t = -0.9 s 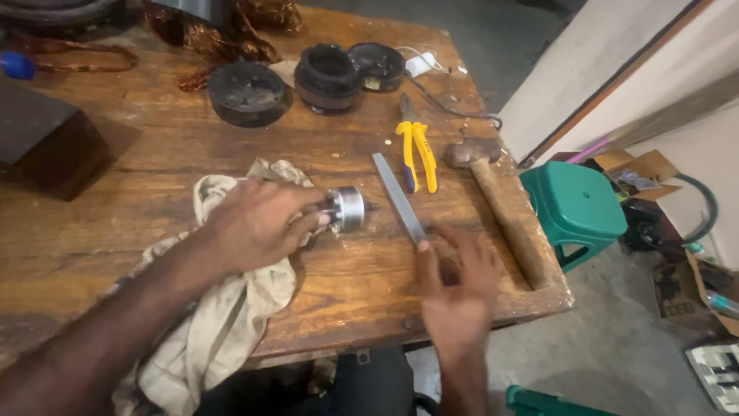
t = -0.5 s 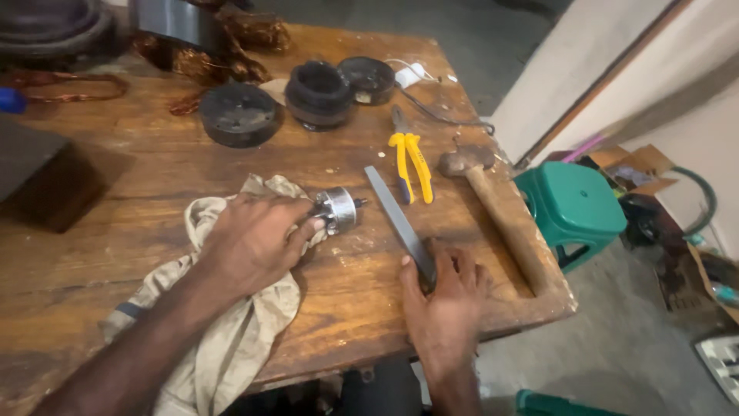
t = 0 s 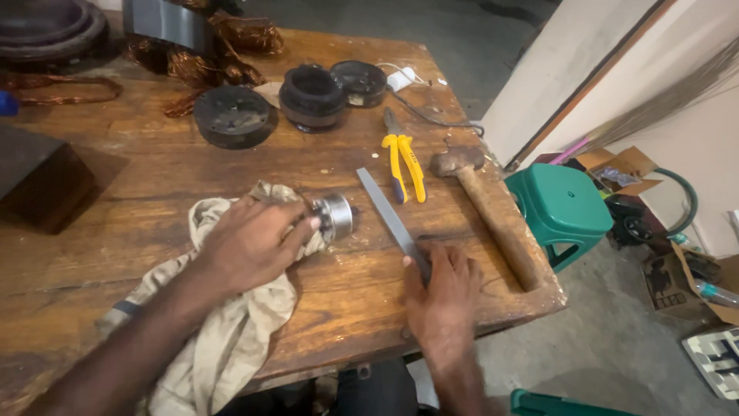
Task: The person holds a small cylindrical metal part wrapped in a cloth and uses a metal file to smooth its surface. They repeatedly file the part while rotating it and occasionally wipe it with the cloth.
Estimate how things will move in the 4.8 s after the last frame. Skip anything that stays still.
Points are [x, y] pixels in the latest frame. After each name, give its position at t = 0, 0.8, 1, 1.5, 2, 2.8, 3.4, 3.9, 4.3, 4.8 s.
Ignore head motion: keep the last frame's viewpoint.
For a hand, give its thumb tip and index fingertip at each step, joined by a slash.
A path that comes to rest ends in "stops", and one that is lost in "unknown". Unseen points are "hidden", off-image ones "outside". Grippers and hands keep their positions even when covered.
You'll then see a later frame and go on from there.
flat grey metal file: [400, 233] [391, 243] [371, 239] [368, 240] [362, 232] [362, 223] [356, 216] [357, 222] [355, 228] [364, 243]
left hand: [311, 224]/[304, 222] [347, 249]/[327, 205] [349, 250]/[327, 211] [347, 250]/[324, 211] [344, 248]/[321, 210] [340, 252]/[320, 215] [341, 258]/[321, 217] [340, 247]/[318, 206] stops
right hand: [408, 261]/[424, 243] [401, 290]/[410, 248] [376, 286]/[381, 252] [373, 283]/[380, 245] [366, 276]/[373, 242] [364, 263]/[373, 229] [365, 264]/[369, 233] [362, 261]/[366, 229] [362, 263]/[360, 230] [377, 277]/[371, 244]

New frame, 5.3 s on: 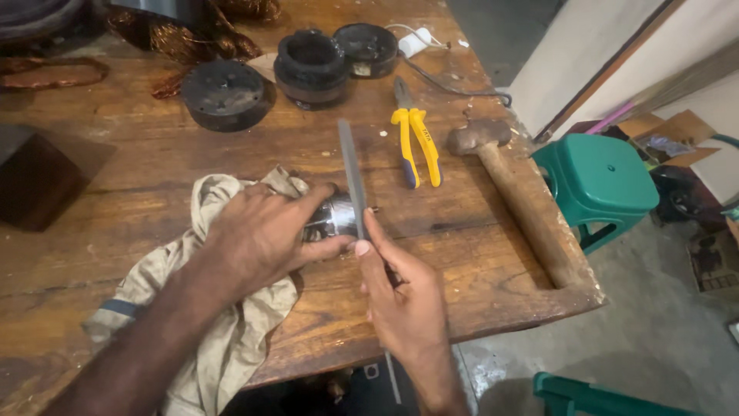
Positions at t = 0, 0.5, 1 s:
flat grey metal file: [360, 215] [361, 211] [366, 253]
right hand: [360, 254]/[366, 218] [368, 229]/[363, 200] [366, 289]/[365, 246]

